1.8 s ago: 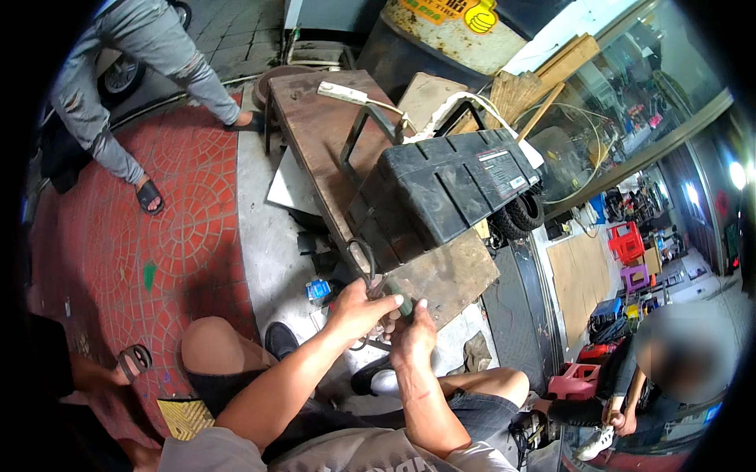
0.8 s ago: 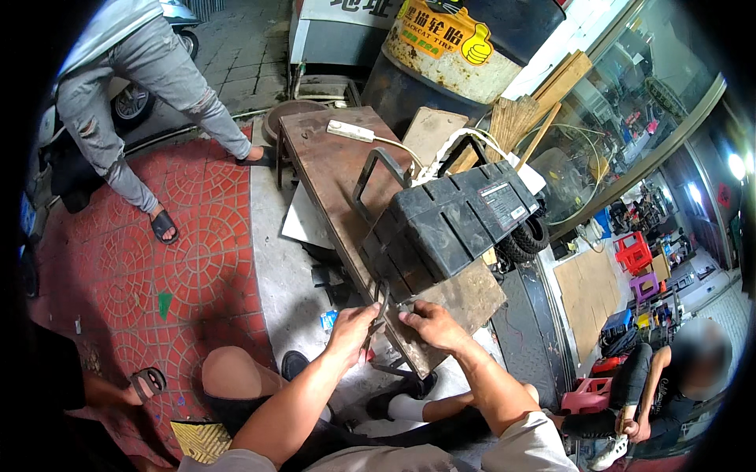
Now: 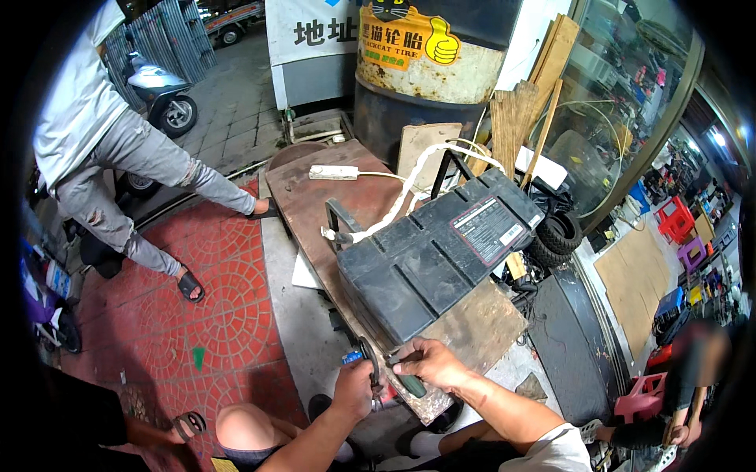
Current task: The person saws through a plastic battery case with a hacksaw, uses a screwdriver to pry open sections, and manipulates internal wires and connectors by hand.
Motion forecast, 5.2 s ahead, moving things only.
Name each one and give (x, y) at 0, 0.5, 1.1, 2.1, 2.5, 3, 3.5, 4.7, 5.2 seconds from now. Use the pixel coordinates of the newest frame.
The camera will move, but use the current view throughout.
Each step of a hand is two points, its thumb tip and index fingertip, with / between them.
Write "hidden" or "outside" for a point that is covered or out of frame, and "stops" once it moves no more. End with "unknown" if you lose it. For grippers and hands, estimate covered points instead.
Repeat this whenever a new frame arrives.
black-handled scissors: (372, 366) (377, 369) (378, 375) (399, 373) hidden hidden hidden (403, 375) (407, 368)
green-handled screwdriver: (406, 378) (392, 366) (403, 372) (413, 372) (413, 368) hidden hidden (418, 373) (419, 371)
left hand: (374, 359)/(379, 365) (390, 353)/(385, 359) (385, 357)/(385, 366) (410, 353)/(408, 359) (408, 346)/(404, 361) (377, 337)/(377, 345) (385, 342)/(386, 350) (408, 351)/(411, 360) (409, 348)/(416, 352)
right hand: (394, 368)/(398, 360) (386, 363)/(405, 355) (417, 381)/(414, 387) (417, 386)/(424, 386) (415, 378)/(417, 374) (424, 367)/(423, 369) (425, 380)/(425, 364) (416, 383)/(425, 380) (415, 381)/(428, 377)

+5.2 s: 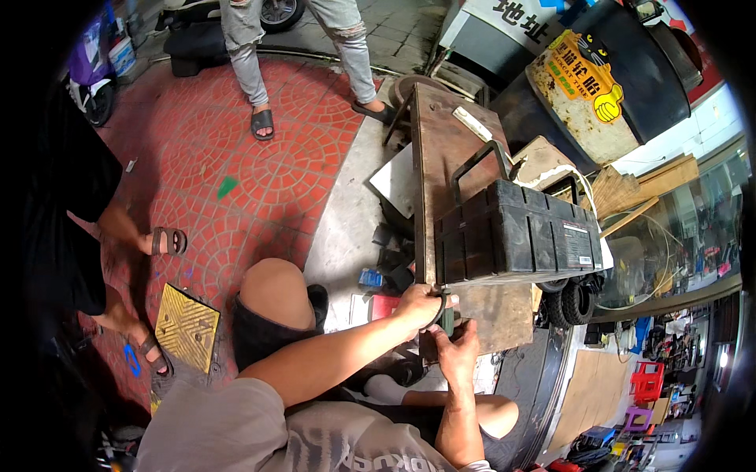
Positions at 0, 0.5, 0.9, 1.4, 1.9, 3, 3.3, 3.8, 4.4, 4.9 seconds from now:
black-handled scissors: (437, 310) (441, 309) (444, 310) (451, 306) (454, 304) (463, 296) (461, 293) (460, 288) (458, 289) (433, 331)
green-handled screwdriver: (448, 319) (450, 316) (450, 318) (458, 322) (461, 320) (463, 321) (463, 321) (463, 326) (457, 328) (459, 364)
left hand: (453, 295)/(452, 302) (455, 293)/(452, 301) (456, 292)/(453, 298) (460, 291)/(456, 302) (459, 289)/(455, 299) (459, 286)/(453, 292) (454, 283)/(446, 287) (450, 284)/(448, 281) (446, 285)/(445, 282) (450, 302)/(457, 303)
right hand: (440, 324)/(450, 328) (444, 325)/(454, 327) (446, 325)/(454, 323) (456, 322)/(456, 323) (463, 307)/(458, 307) (467, 299)/(461, 304) (469, 297)/(463, 303) (470, 300)/(464, 304) (458, 307)/(465, 304) (448, 351)/(443, 342)

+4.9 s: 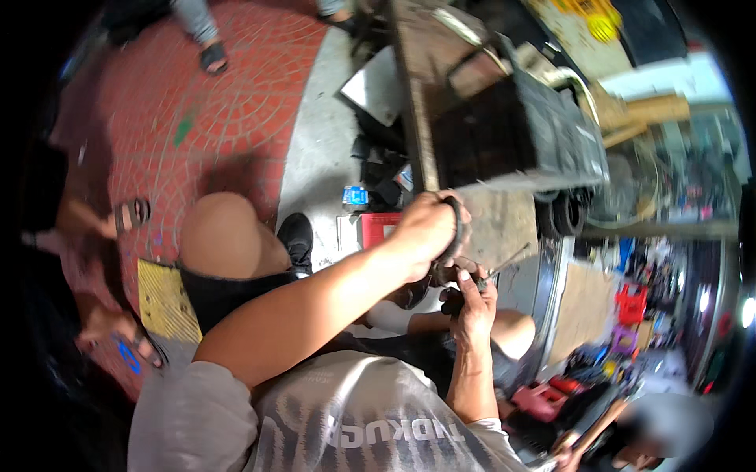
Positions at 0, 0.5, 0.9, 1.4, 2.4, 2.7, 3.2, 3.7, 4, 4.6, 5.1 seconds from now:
black plastic battery case with handles: (520, 136) (520, 136) (520, 136) (520, 136) (525, 146) (527, 150) (528, 183) (527, 190) (526, 193) (504, 194) (492, 206)
black-handled scissors: (446, 248) (507, 307) (568, 367) hidden hidden hidden hidden hidden hidden hidden hidden
green-handled screwdriver: (478, 283) (517, 362) (556, 398) hidden hidden hidden hidden hidden hidden hidden hidden
left hand: (466, 211)/(472, 212) (515, 261)/(514, 255) (502, 299)/(497, 278) (437, 175)/(454, 206) (440, 179)/(474, 196) (442, 183)/(471, 189) (423, 160)/(444, 162) (414, 149)/(436, 147) (418, 147)/(445, 139) (411, 143)/(433, 138) (396, 155)/(407, 146)
right hand: (464, 269)/(456, 259) (496, 345)/(487, 328) (564, 377)/(561, 377) (419, 370)/(414, 366) (507, 83)/(529, 80) (512, 98)/(532, 92) (515, 125)/(548, 127) (522, 151)/(557, 147) (518, 172)/(554, 162) (499, 256)/(509, 236) (454, 293)/(467, 262)

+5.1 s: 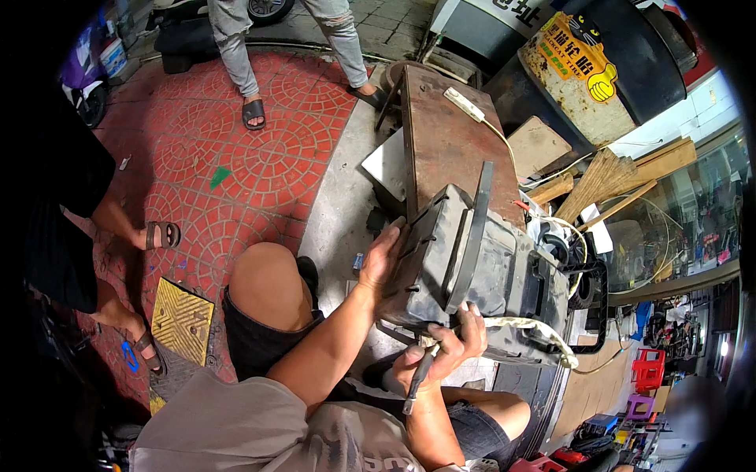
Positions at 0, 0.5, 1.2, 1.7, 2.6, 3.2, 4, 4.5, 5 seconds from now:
black plastic battery case with handles: (478, 277) (481, 281) (496, 297) (497, 300) (499, 298) (514, 308) (531, 300) (540, 300) (513, 289)
left hand: (394, 227)/(408, 220) (403, 232)/(408, 226) (466, 304)/(443, 303) (476, 281)/(448, 307) (438, 286)/(419, 319) (468, 250)/(430, 295) (453, 262)/(429, 319) (514, 299)/(475, 334) (464, 261)/(471, 254)
right hand: (414, 348)/(435, 325) (422, 362)/(441, 346) (591, 343)/(581, 325) (587, 337)/(557, 347) (573, 363)/(555, 346) (572, 334)/(552, 340) (598, 317)/(571, 322) (596, 297)/(574, 302) (557, 313)/(559, 313)

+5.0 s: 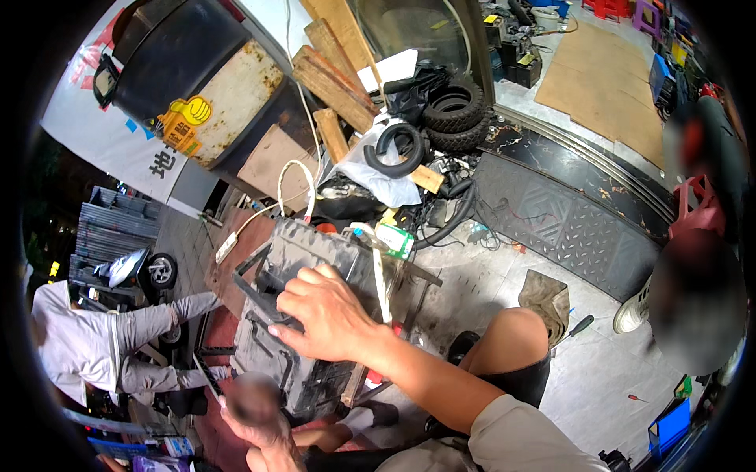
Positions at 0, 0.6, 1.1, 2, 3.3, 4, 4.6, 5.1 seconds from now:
black plastic battery case with handles: (301, 321) (295, 333) (277, 346) (273, 352) (249, 381) stops
left hand: (219, 400)/(233, 379) (221, 392)/(254, 395) (234, 394)/(264, 395) (252, 347)/(263, 329) (287, 386)/(290, 384) stops
right hand: (277, 329)/(293, 312) (289, 291)/(295, 284) (299, 286)/(307, 282) (257, 405)/(287, 394) (254, 407)/(279, 393) stops

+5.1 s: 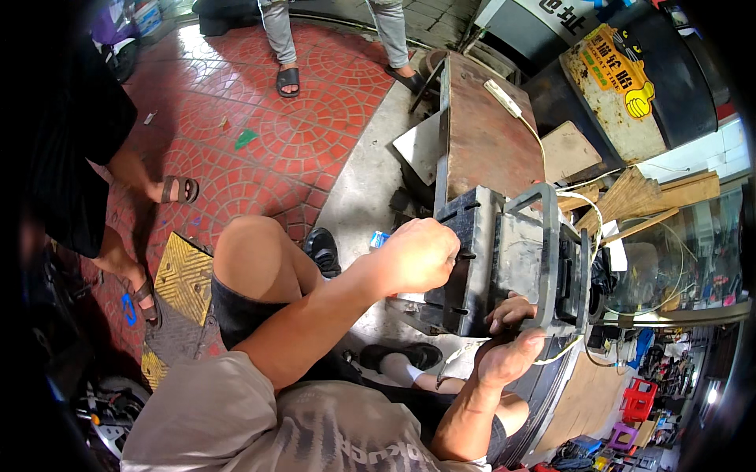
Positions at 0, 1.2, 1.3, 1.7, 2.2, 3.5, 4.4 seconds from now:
black plastic battery case with handles: (502, 265) (504, 265) (505, 266) (506, 263) (508, 267) (528, 270) (525, 279)
left hand: (442, 263)/(441, 262) (450, 265)/(447, 263) (451, 262)/(448, 262) (376, 218)/(383, 216) (406, 209)/(412, 203) (517, 344)/(529, 276) (480, 266)/(442, 207)
right hand: (540, 340)/(506, 321) (536, 338)/(505, 318) (536, 338)/(506, 318) (532, 337)/(504, 315) (536, 339)/(511, 304) (596, 312)/(592, 302) (560, 266)/(556, 257)

